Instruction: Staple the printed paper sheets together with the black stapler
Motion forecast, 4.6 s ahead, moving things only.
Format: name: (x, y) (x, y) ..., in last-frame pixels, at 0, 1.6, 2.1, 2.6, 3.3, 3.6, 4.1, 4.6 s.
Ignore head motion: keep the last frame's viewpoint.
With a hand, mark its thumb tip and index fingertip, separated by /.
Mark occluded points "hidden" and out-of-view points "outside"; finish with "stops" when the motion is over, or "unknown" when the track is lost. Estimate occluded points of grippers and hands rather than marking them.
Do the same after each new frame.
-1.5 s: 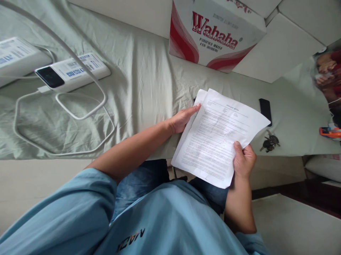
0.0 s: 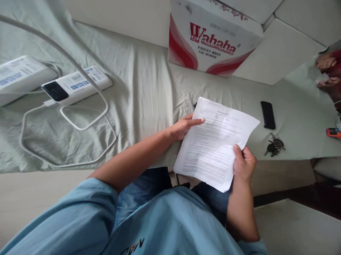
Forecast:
stack of printed paper sheets: (214, 144) hidden (239, 143) (231, 139) (233, 156) (236, 155) (237, 151) (237, 156)
black stapler: hidden (204, 112) (204, 112) (204, 112) (204, 112) (210, 118) (205, 115) (208, 112)

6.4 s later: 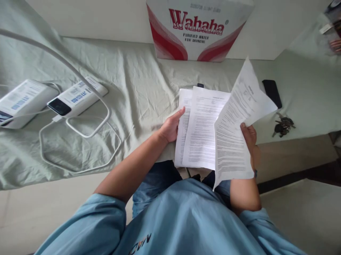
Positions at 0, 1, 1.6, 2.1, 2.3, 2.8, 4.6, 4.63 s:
stack of printed paper sheets: (218, 130) (214, 126) (212, 127) (212, 130) (210, 129) (208, 128) (230, 141) (230, 142)
left hand: (186, 106)/(199, 115) (191, 117)/(198, 117) (186, 106)/(196, 112) (186, 106)/(196, 113) (184, 105)/(196, 110) (190, 113)/(196, 112) (192, 130)/(193, 125) (192, 130)/(194, 126)
right hand: (244, 123)/(240, 121) (235, 124)/(233, 123) (238, 122)/(238, 123) (236, 121)/(237, 122) (234, 119)/(236, 121) (230, 119)/(232, 120) (240, 144)/(239, 141) (241, 143)/(239, 141)

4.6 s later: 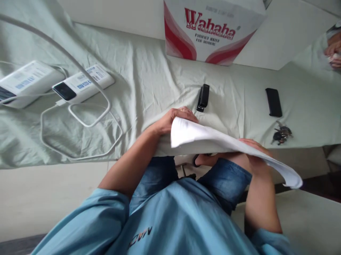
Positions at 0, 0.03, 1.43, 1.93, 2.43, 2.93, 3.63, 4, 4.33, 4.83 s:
stack of printed paper sheets: (229, 143) (228, 144) (234, 140) (235, 140) (247, 142) (213, 126) (216, 123) (226, 125) (221, 123) (220, 124)
right hand: (238, 147)/(237, 144) (238, 146)/(237, 144) (229, 161)/(233, 155) (229, 160)/(233, 155) (235, 162)/(239, 157) (235, 156)/(229, 148) (234, 126)/(233, 125) (248, 126)/(246, 120) (242, 124)/(240, 124) (240, 125)/(238, 124)

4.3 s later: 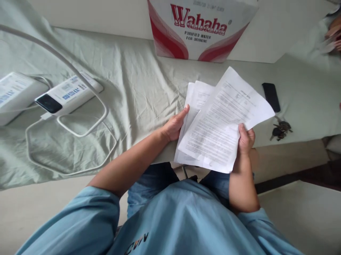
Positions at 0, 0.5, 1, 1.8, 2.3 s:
stack of printed paper sheets: (220, 123) (219, 124) (217, 125) (214, 128) (212, 129)
left hand: (188, 105)/(202, 113) (196, 121)/(201, 120) (196, 119)/(201, 120) (195, 114)/(202, 122) (201, 121)/(204, 123)
right hand: (241, 123)/(239, 122) (240, 124)/(237, 123) (238, 124)/(235, 124) (237, 124)/(236, 123) (235, 124)/(232, 125)

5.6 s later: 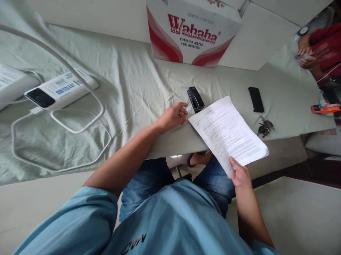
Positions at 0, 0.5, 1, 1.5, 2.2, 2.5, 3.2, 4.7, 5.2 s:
stack of printed paper sheets: (228, 135) (229, 136) (227, 137) (226, 138) (225, 137) (226, 138) (225, 135) (230, 127) (226, 134)
left hand: (186, 120)/(189, 108) (188, 118)/(192, 111) (192, 122)/(191, 123) (196, 129)/(200, 111) (198, 119)/(189, 123) (197, 123)/(193, 123) (195, 121)/(198, 123) (187, 127)/(185, 122) (197, 127)/(183, 133)
right hand: (229, 157)/(233, 152) (228, 158)/(232, 154) (226, 160)/(230, 155) (225, 161)/(230, 155) (225, 162)/(229, 155) (224, 162)/(228, 157) (225, 159)/(228, 153) (225, 146)/(233, 136) (230, 158)/(230, 153)

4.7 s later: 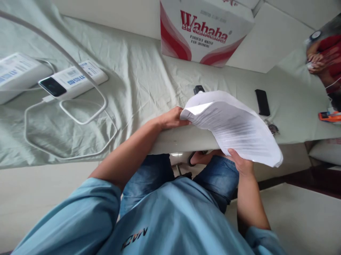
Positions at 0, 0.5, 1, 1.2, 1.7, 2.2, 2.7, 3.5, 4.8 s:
stack of printed paper sheets: (234, 127) (229, 135) (232, 140) (232, 139) (228, 140) (232, 136) (233, 135) (224, 137) (226, 139)
black stapler: (199, 90) (199, 90) (199, 90) (199, 90) (199, 90) (203, 96) (202, 97) (199, 92) (199, 92)
left hand: (191, 126)/(189, 120) (201, 126)/(187, 131) (200, 118)/(200, 121) (201, 121)/(198, 122) (197, 113)/(197, 111) (193, 108)/(203, 99) (198, 112)/(208, 104) (212, 123)/(211, 118) (206, 109)/(211, 122)
right hand: (227, 146)/(236, 137) (232, 159)/(231, 154) (227, 164)/(227, 166) (225, 163)/(224, 164) (222, 162)/(222, 162) (223, 157)/(224, 157) (223, 156)/(225, 155) (267, 165)/(247, 151) (251, 146)/(248, 145)

